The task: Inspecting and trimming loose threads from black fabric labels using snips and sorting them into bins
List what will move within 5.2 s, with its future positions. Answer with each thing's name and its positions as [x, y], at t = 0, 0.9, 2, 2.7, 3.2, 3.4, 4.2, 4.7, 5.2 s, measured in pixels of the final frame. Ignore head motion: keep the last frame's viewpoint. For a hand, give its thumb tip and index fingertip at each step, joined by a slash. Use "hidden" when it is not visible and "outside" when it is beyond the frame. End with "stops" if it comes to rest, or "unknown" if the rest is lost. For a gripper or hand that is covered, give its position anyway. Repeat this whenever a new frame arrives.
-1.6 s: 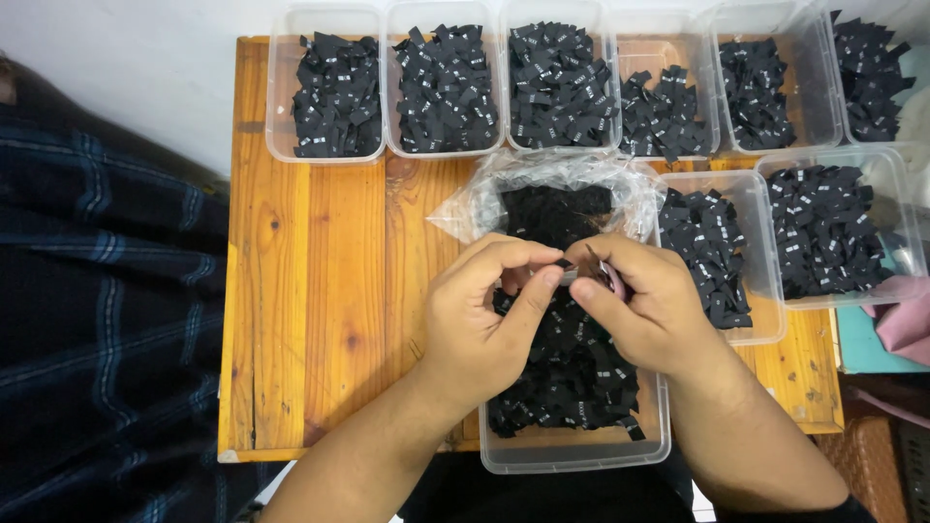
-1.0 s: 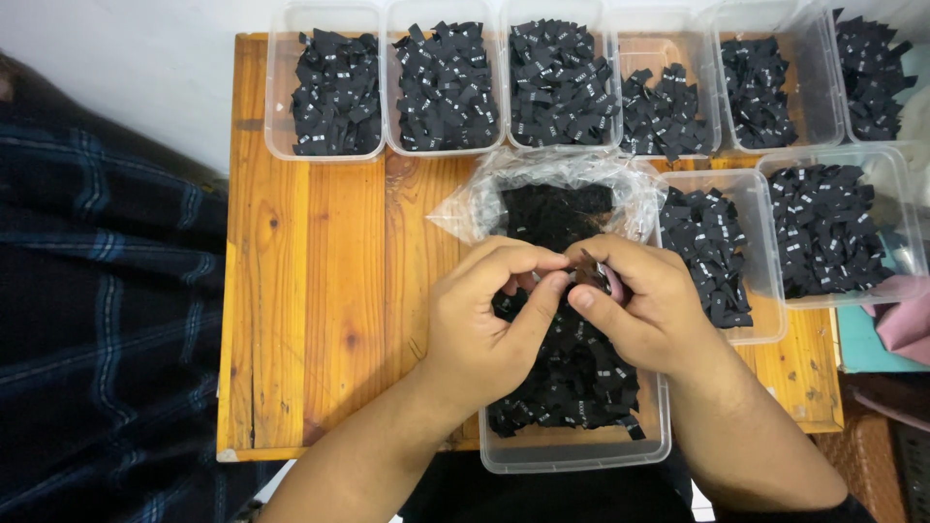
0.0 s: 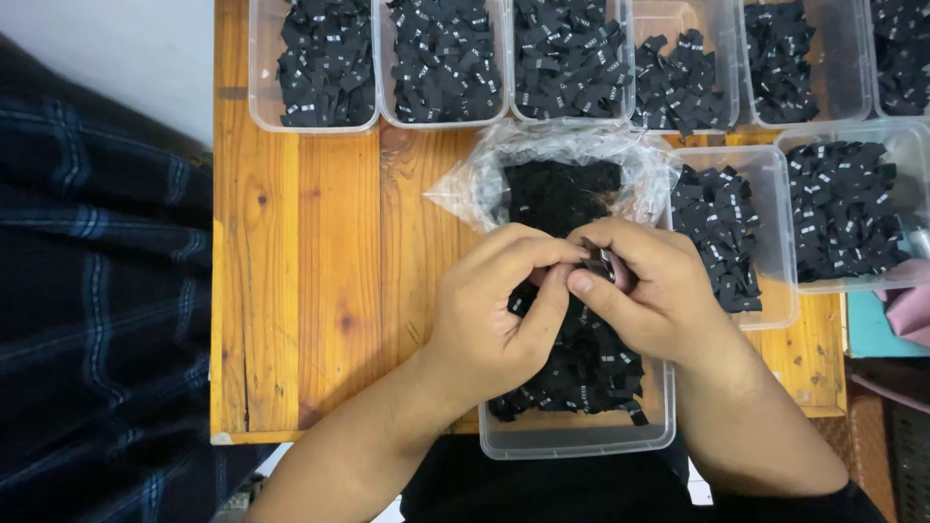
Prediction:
pink-handled thread snips: [609, 264] [606, 264] [607, 264] [607, 265] [607, 263] [613, 264] [639, 257] [651, 245] [651, 257]
left hand: [565, 258]/[589, 259] [566, 255]/[592, 256] [566, 255]/[591, 256] [560, 258]/[594, 256] [571, 265]/[593, 266] [572, 263]/[596, 264] [570, 256]/[586, 245] [561, 250]/[572, 236] [562, 254]/[571, 233]
right hand: [568, 268]/[566, 256] [566, 271]/[564, 258] [565, 268]/[566, 263] [564, 269]/[567, 265] [563, 269]/[566, 264] [567, 269]/[569, 265] [587, 248]/[590, 251] [604, 241]/[591, 236] [591, 246]/[591, 240]

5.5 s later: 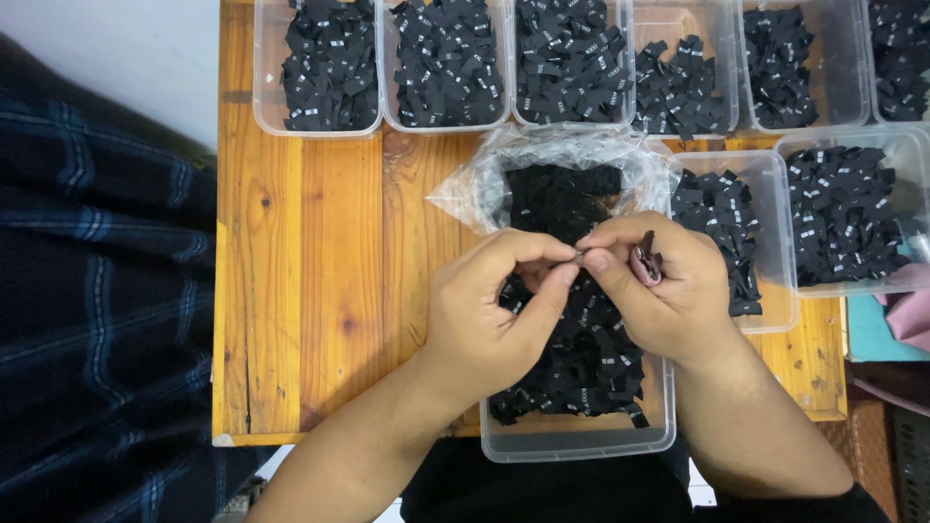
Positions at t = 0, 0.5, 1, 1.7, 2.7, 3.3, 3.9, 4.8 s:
pink-handled thread snips: [645, 260] [646, 263] [651, 264] [653, 264] [640, 268] [629, 258] [600, 272] [600, 274]
black fabric label: [580, 257] [580, 262] [585, 263] [587, 268] [581, 279] [560, 272] stops
left hand: [575, 265]/[575, 251] [583, 270]/[576, 261] [579, 270]/[576, 265] [578, 273]/[578, 266] [577, 285]/[586, 252] [562, 276]/[570, 242] [552, 276]/[554, 241] [558, 277]/[566, 245]
right hand: [588, 247]/[586, 241] [595, 260]/[590, 258] [602, 266]/[598, 257] [597, 264]/[598, 258] [597, 271]/[596, 279] [648, 266]/[581, 251] [577, 284]/[561, 253] [577, 293]/[566, 263]

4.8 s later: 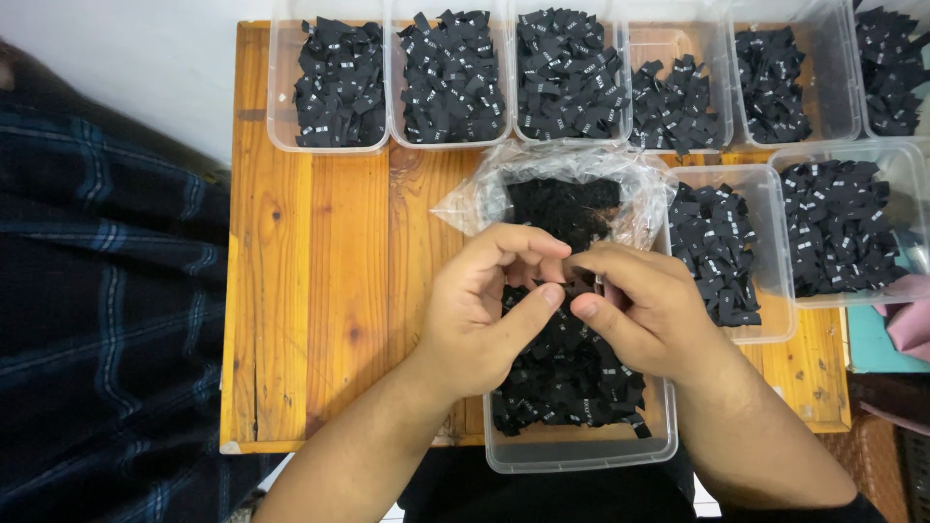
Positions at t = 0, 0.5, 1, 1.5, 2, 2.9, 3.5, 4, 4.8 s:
pink-handled thread snips: [599, 283] [590, 283] [614, 259] [642, 277] [644, 273] [623, 283] [594, 278] stops
black fabric label: [561, 286] [561, 286] [560, 265] [580, 273] [579, 270] [546, 271] stops
left hand: [557, 285]/[564, 254] [561, 285]/[567, 255] [557, 268]/[571, 251] [578, 284]/[577, 255] [574, 277]/[578, 262] [546, 272]/[546, 288] [547, 266]/[550, 269] [552, 267]/[551, 270] [556, 267]/[554, 271]
right hand: [576, 301]/[566, 273] [579, 300]/[566, 277] [617, 268]/[586, 270] [591, 277]/[595, 272] [593, 271]/[594, 271] [581, 297]/[570, 266] [575, 274]/[558, 264] stops

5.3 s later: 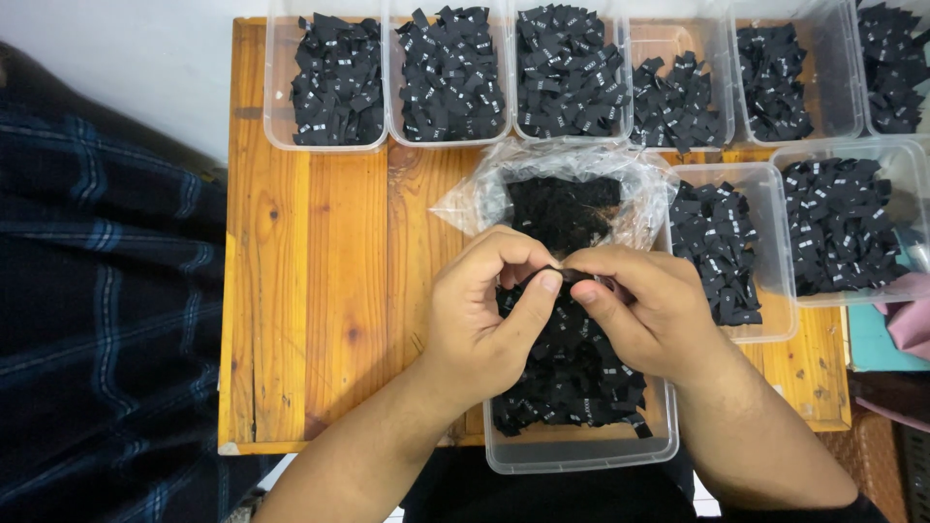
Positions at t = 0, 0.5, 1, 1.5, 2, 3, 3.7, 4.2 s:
pink-handled thread snips: [593, 279] [595, 279] [594, 277] [597, 277] [626, 275] [622, 275] stops
left hand: [557, 267]/[555, 271] [557, 267]/[555, 268] [559, 269]/[557, 270] [558, 268]/[556, 268] [559, 264]/[570, 255] [555, 265]/[562, 245] [571, 265]/[572, 247] [570, 266]/[570, 251]
right hand: [576, 276]/[563, 268] [578, 275]/[563, 267] [575, 275]/[561, 264] [577, 274]/[561, 266] [585, 280]/[582, 248] [579, 268]/[575, 251] [575, 269]/[574, 256] [573, 270]/[570, 262]

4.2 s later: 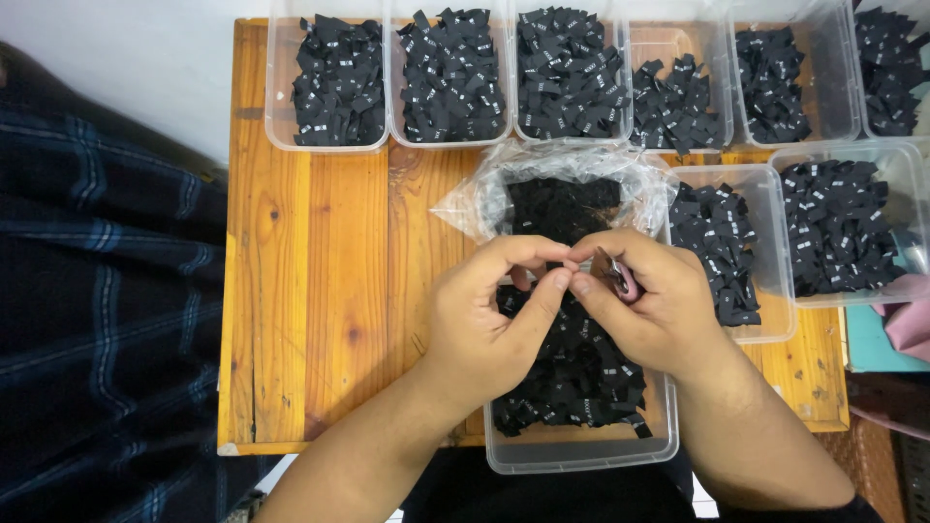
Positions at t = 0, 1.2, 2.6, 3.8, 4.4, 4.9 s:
pink-handled thread snips: [616, 276] [610, 276] [622, 277] [587, 305] [593, 337] [638, 277]
black fabric label: [557, 266] [565, 270] [566, 269] hidden hidden [558, 293]
left hand: [571, 265]/[571, 251] [564, 270]/[578, 260] [558, 267]/[566, 260] [495, 246]/[519, 230] [496, 262]/[518, 241] [544, 285]/[573, 275]
right hand: [574, 270]/[571, 262] [567, 274]/[565, 266] [572, 266]/[571, 260] [544, 309]/[538, 292] [534, 349]/[541, 350] [570, 292]/[583, 276]

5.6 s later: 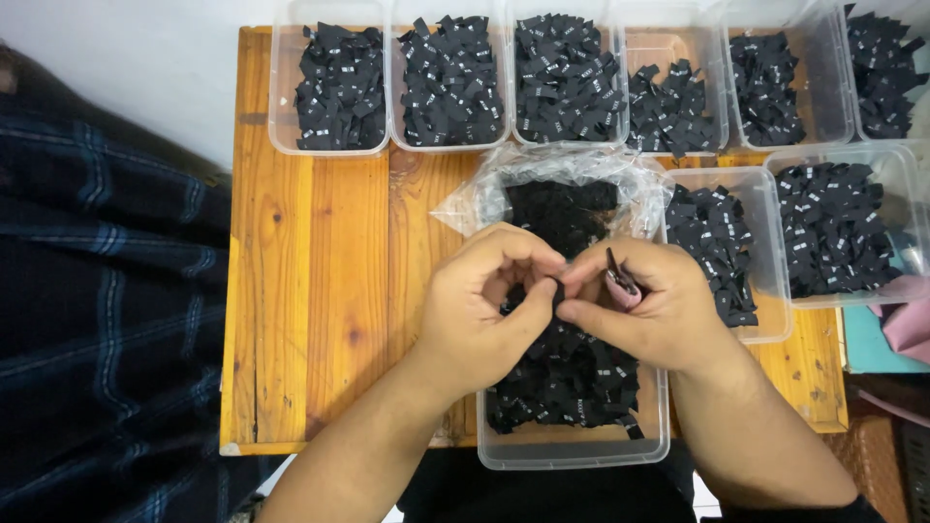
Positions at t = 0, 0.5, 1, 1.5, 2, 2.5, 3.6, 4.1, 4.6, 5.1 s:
pink-handled thread snips: [620, 282] [628, 263] [647, 253] [625, 271] [646, 264] [651, 263] [722, 249] [734, 196] [652, 274] [648, 276]
black fabric label: [558, 291] [560, 285] [580, 271] [568, 270] [575, 270] [574, 266] [547, 251] [544, 247] [584, 278] [575, 272]
left hand: [551, 277]/[561, 261] [556, 276]/[554, 251] [557, 273]/[557, 251] [562, 271]/[554, 258] [564, 276]/[568, 262] [569, 285]/[560, 266] [542, 269]/[532, 253] [536, 265]/[529, 245] [569, 284]/[578, 274] [582, 291]/[586, 263]
right hand: [556, 309]/[568, 284] [568, 299]/[576, 264] [593, 270]/[597, 252] [564, 283]/[576, 276] [583, 268]/[593, 260] [595, 263]/[599, 252] [656, 234]/[677, 235] [704, 223]/[728, 203] [596, 282]/[590, 268] [594, 275]/[595, 275]

